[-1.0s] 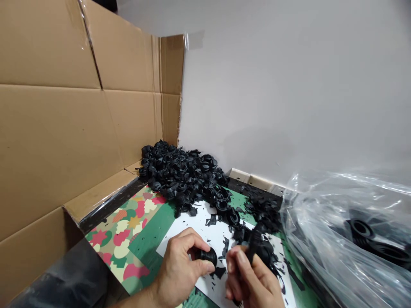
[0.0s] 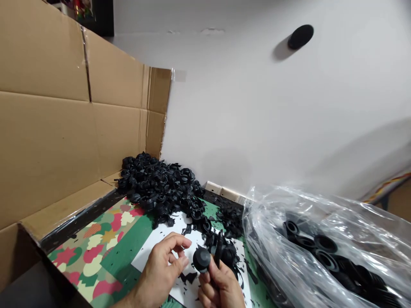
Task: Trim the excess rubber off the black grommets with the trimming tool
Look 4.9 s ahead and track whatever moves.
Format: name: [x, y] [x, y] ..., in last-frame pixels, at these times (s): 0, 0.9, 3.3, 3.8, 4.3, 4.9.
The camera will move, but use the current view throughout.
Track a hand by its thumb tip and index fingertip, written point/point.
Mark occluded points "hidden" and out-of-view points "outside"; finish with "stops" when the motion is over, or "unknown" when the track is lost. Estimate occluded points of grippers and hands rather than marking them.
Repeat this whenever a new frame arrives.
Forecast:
black-handled trimming tool: [219, 248] [225, 257] [250, 277] [227, 277] [256, 271] [235, 278]
left hand: [189, 258]/[193, 248] [205, 262]/[203, 255] [205, 264]/[199, 251] [205, 267]/[201, 254] [199, 258]/[190, 250] [202, 260]/[193, 250]
right hand: [211, 253]/[208, 268] [213, 259]/[207, 269] [220, 262]/[222, 262] [215, 261]/[210, 262] [226, 257]/[226, 256] [212, 263]/[209, 266]

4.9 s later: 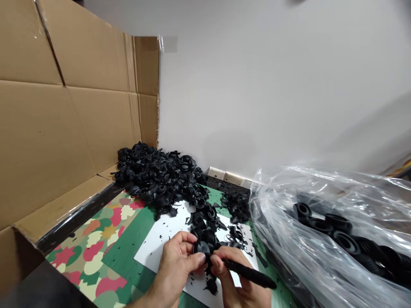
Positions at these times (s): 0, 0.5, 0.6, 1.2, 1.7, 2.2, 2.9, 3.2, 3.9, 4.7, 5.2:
black-handled trimming tool: [244, 271] [261, 259] [263, 256] [248, 263] [265, 256] [251, 261] [272, 243] [256, 242] [222, 258] [207, 261] [229, 254]
black ribbed rubber grommet: [202, 252] [197, 246] [197, 248] [201, 253] [198, 249] [205, 257] [204, 261] [204, 258] [202, 257] [198, 259] [206, 256]
left hand: [206, 253]/[196, 242] [199, 248]/[192, 235] [200, 248]/[193, 236] [205, 256]/[196, 242] [200, 253]/[193, 239] [210, 262]/[199, 246] [208, 266]/[198, 250] [208, 267]/[199, 247] [208, 262]/[200, 249] [208, 266]/[202, 251] [211, 256]/[199, 244]
right hand: [217, 257]/[214, 260] [237, 251]/[235, 251] [238, 248]/[236, 250] [219, 254]/[218, 254] [236, 247]/[234, 248] [222, 253]/[221, 250] [248, 238]/[242, 239] [242, 240]/[232, 238] [213, 253]/[206, 258] [219, 265]/[213, 261] [210, 252]/[201, 250]

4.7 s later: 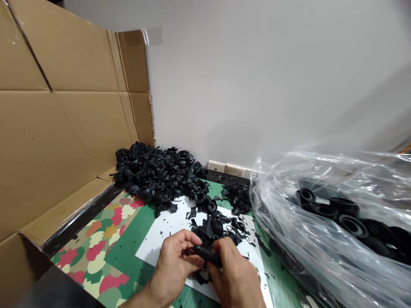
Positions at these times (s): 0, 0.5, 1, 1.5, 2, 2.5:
black-handled trimming tool: [208, 255] [227, 247] [232, 241] [235, 241] [234, 247] [237, 243]
black ribbed rubber grommet: [196, 253] [204, 250] [208, 252] [210, 249] [215, 248] [212, 249]
left hand: [206, 260]/[200, 246] [208, 249]/[197, 239] [200, 246]/[208, 252] [202, 242]/[203, 254] [210, 250]/[206, 258] [207, 245]/[209, 254]
right hand: [219, 258]/[213, 255] [207, 245]/[201, 244] [209, 246]/[210, 248] [214, 244]/[214, 235] stops

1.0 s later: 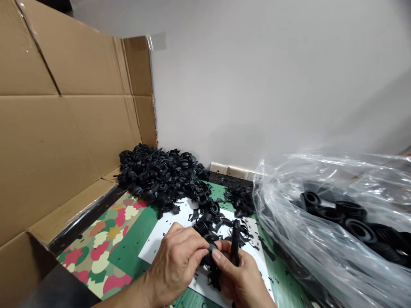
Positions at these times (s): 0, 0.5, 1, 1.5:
left hand: [203, 248]/[211, 254] [205, 243]/[206, 256] [212, 252]/[209, 260] [209, 246]/[212, 255]
right hand: [211, 247]/[212, 250] [217, 246]/[216, 237] [218, 249]/[216, 239] [218, 247]/[218, 240]

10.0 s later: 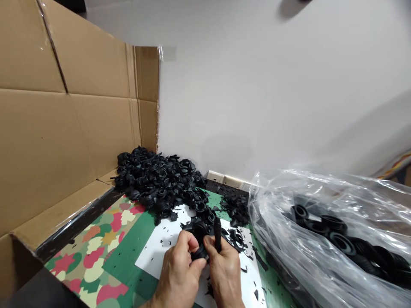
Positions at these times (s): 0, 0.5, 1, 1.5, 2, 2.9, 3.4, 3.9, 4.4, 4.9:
black-handled trimming tool: [218, 235] [225, 241] [204, 259] [244, 232] [230, 244] [226, 252] [223, 249] [253, 231] [237, 239] [212, 251]
black ribbed rubber grommet: [200, 248] [193, 256] [190, 261] [194, 265] [191, 252] [198, 257] [197, 256] [213, 296] [186, 252] [192, 254]
left hand: [199, 265]/[198, 257] [196, 268]/[186, 248] [196, 266]/[193, 245] [199, 283]/[194, 252] [195, 258]/[190, 240] [206, 257]/[202, 245] [202, 246]/[201, 246] [213, 281]/[212, 282] [191, 254]/[187, 242] [206, 264]/[196, 248]
right hand: [208, 235]/[205, 243] [215, 239]/[215, 247] [200, 251]/[198, 267] [232, 232]/[229, 241] [214, 241]/[213, 247] [210, 247]/[204, 254] [202, 248]/[201, 252] [234, 228]/[231, 238] [223, 235]/[220, 233] [200, 246]/[199, 259]

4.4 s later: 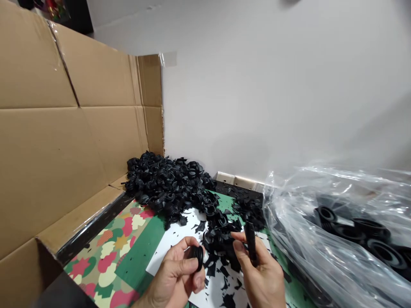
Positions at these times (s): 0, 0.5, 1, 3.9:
black-handled trimming tool: [251, 245] [224, 257] hidden [216, 267]
left hand: [201, 260]/[197, 247] [218, 271]/[207, 253] [192, 240]/[203, 242] [200, 246]/[204, 251]
right hand: [235, 240]/[232, 237] [211, 251]/[210, 265] unknown

